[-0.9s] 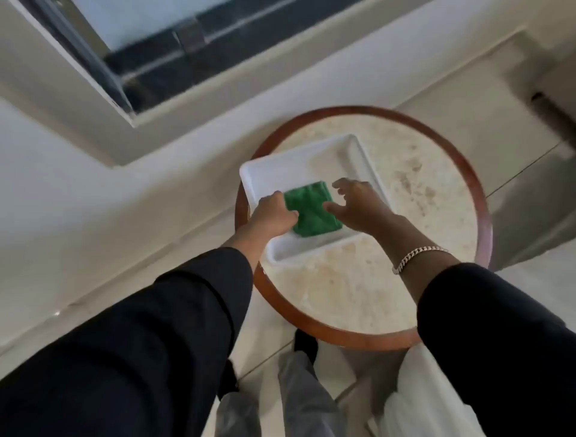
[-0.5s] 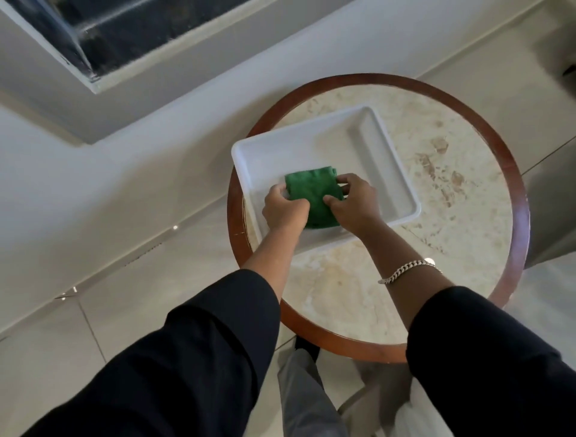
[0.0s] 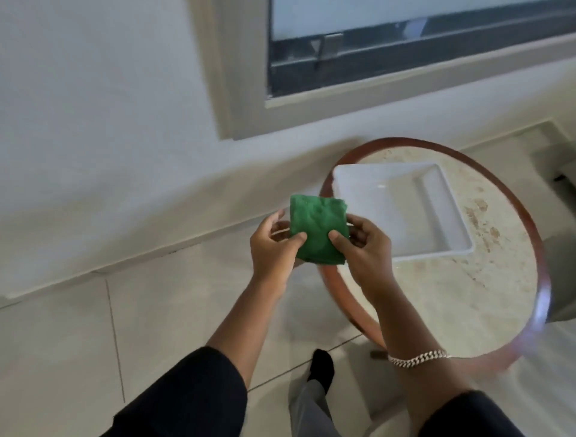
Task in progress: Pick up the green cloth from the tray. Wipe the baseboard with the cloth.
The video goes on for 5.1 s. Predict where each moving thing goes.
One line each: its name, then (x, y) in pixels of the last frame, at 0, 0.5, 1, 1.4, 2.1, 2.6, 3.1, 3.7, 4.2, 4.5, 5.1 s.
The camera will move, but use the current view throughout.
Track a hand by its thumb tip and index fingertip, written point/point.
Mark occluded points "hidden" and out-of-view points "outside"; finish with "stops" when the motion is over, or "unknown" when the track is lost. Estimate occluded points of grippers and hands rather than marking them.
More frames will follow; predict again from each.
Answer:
green cloth: (319, 229) (180, 294) (179, 273) (182, 261) (192, 254) (167, 266) (193, 257) (199, 251) (187, 254) (182, 261) (164, 265)
left hand: (303, 234)/(286, 211) (174, 301)/(171, 291) (159, 291)/(146, 279) (157, 282)/(140, 269) (153, 287)/(135, 274) (150, 290)/(131, 277) (139, 295)/(123, 280) (146, 291)/(130, 276) stops
right hand: (333, 236)/(341, 219) (187, 293)/(193, 281) (185, 270)/(187, 263) (177, 270)/(177, 261) (190, 262)/(188, 252) (157, 278)/(154, 264) (179, 265)/(181, 251) (197, 258)/(196, 248) (186, 262)/(182, 253) (170, 269)/(172, 257) (152, 274)/(154, 263)

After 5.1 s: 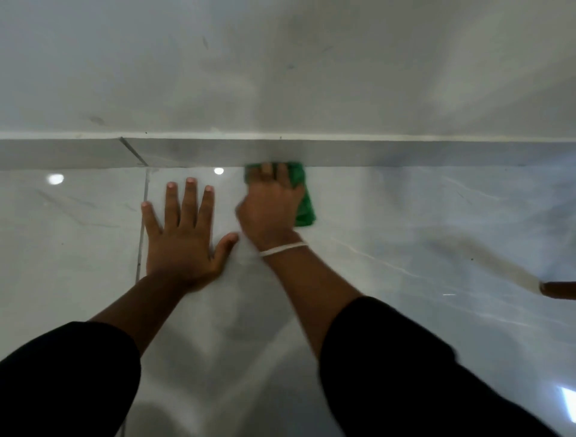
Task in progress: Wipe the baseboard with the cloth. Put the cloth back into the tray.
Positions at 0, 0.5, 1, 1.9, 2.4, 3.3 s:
green cloth: (284, 189) (341, 191) (409, 192) (306, 191) (370, 175) (435, 395)
left hand: (235, 236)/(208, 189) (233, 235)/(207, 189) (233, 234)/(207, 188) (232, 235)/(209, 190) (232, 235)/(207, 189) (383, 324)/(363, 264)
right hand: (254, 200)/(260, 177) (311, 198)/(313, 180) (386, 190)/(385, 177) (272, 200)/(279, 181) (377, 169)/(382, 153) (549, 327)/outside

